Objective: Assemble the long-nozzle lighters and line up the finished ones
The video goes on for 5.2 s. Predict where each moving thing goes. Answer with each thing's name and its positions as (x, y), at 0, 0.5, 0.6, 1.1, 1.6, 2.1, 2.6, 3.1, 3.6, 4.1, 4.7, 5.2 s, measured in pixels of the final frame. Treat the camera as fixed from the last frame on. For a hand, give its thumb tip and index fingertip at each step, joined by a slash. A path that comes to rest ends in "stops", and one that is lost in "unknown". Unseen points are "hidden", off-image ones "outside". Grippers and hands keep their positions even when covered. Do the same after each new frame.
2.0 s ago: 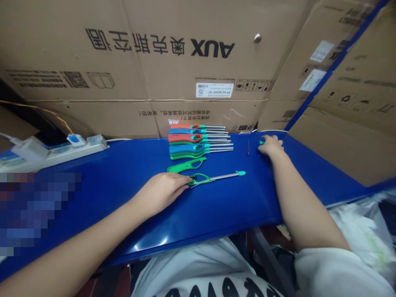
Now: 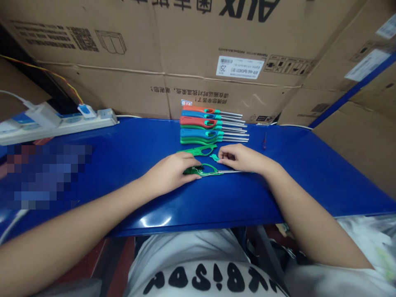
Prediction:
green long-nozzle lighter body: (207, 171) (203, 173) (203, 174) (200, 174) (199, 175) (200, 175) (208, 171) (208, 172) (199, 174) stops
teal plastic trigger: (214, 158) (205, 168) (204, 170) (202, 170) (201, 171) (202, 171) stops
piezo igniter with white wire: (263, 125) (263, 125) (263, 125) (263, 125) (263, 125) (263, 125) (263, 125) (265, 123) (247, 109) (195, 160) (194, 153) (197, 154)
left hand: (200, 177)/(202, 167) (199, 178)/(201, 170) (199, 178)/(200, 171) (199, 178)/(199, 171) (198, 178)/(198, 169) (200, 171)/(200, 168) (196, 171)/(201, 167) (195, 171)/(205, 165) (198, 150)/(200, 146) (204, 153)/(202, 155) (201, 149)/(199, 157) (203, 157)/(203, 156)
right hand: (218, 162)/(221, 163) (213, 170)/(214, 173) (211, 171)/(212, 174) (210, 170)/(212, 173) (209, 172)/(212, 177) (207, 174)/(210, 177) (275, 121)/(271, 120) (268, 128)/(265, 127) (243, 118)/(242, 121) (196, 166)/(196, 161) (224, 170)/(217, 167) (212, 175)/(210, 169)

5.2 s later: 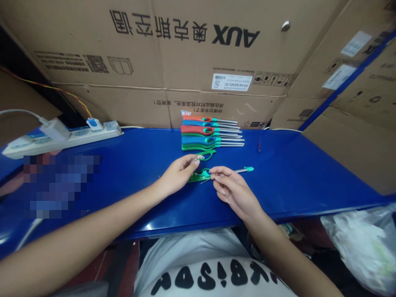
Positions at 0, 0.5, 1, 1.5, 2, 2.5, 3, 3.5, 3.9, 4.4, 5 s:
piezo igniter with white wire: (198, 159) (197, 159) (198, 158) (199, 163) (200, 164) (201, 164) stops
left hand: (204, 161)/(204, 161) (205, 161)/(197, 160) (204, 160)/(196, 160) (206, 168)/(199, 165) (206, 168)/(202, 166) (206, 167)/(203, 166) (207, 167)/(203, 166) (206, 167)/(203, 166) (206, 170)/(204, 168) stops
right hand: (213, 176)/(211, 172) (206, 174)/(205, 177) (205, 173)/(206, 174) (208, 168)/(208, 166) (209, 163)/(207, 164) (210, 164)/(208, 165) (209, 163)/(208, 165) (209, 163)/(208, 165) stops

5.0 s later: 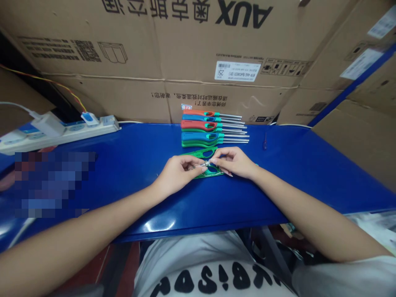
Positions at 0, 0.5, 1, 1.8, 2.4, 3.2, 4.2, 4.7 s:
left hand: (207, 170)/(205, 166) (208, 169)/(206, 167) (210, 168)/(208, 169) (209, 169)/(204, 167) (210, 170)/(205, 167) (211, 170)/(206, 166) (202, 179)/(200, 169) (200, 172)/(199, 172)
right hand: (210, 161)/(213, 164) (209, 162)/(213, 166) (208, 166)/(213, 167) (208, 163)/(212, 164) (209, 162)/(212, 165) (211, 167)/(211, 161) (214, 152)/(213, 155) (213, 152)/(213, 156)

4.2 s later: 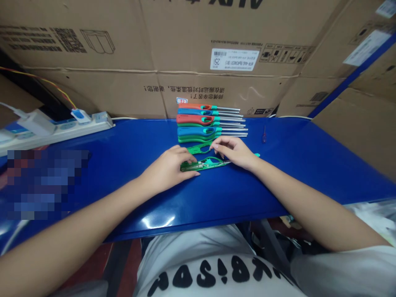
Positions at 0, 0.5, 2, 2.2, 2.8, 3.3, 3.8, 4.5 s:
right hand: (211, 146)/(210, 150) (211, 147)/(210, 151) (206, 158)/(205, 155) (203, 162)/(203, 155) (201, 163)/(203, 155) (201, 164)/(204, 155) (201, 164)/(203, 155) (215, 169)/(214, 165)

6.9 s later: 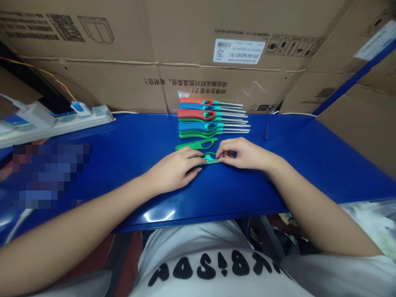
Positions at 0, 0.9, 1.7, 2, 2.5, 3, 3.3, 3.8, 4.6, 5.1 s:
green handle cover shell: (196, 145) (196, 145) (196, 145) (196, 145) (196, 145) (205, 146) (206, 151) (204, 161) (204, 161) (205, 154)
left hand: (201, 168)/(209, 164) (201, 168)/(209, 166) (201, 168)/(209, 167) (201, 168)/(209, 167) (201, 167)/(207, 167) (198, 155)/(204, 144) (198, 159)/(202, 149) (196, 166)/(200, 160) (190, 167)/(193, 162) (199, 161)/(193, 158)
right hand: (222, 159)/(218, 161) (217, 162)/(218, 166) (216, 162)/(218, 166) (217, 162)/(217, 166) (220, 151)/(208, 149) (216, 142)/(221, 141) (213, 155)/(210, 143) (213, 167)/(208, 157) (211, 167)/(206, 156) (215, 159)/(213, 158)

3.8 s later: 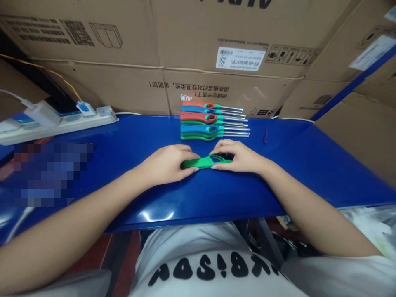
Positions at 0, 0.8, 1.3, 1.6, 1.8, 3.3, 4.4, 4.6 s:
green long-nozzle lighter body: (209, 167) (208, 166) (209, 157) (208, 152) (209, 153) (207, 158) (197, 149) (198, 150)
green handle cover shell: (205, 163) (204, 162) (206, 156) (205, 150) (205, 151) (204, 156) (193, 149) (193, 149)
left hand: (197, 168)/(201, 162) (191, 168)/(194, 164) (200, 162)/(194, 159) (197, 156)/(191, 153) (197, 157)/(190, 154) (203, 162)/(203, 154) (194, 153)/(191, 151) (193, 154)/(190, 151)
right hand: (213, 169)/(209, 159) (212, 168)/(207, 157) (215, 161)/(214, 160) (218, 155)/(215, 150) (219, 153)/(219, 153) (212, 157)/(209, 157) (236, 147)/(237, 144) (236, 147)/(237, 147)

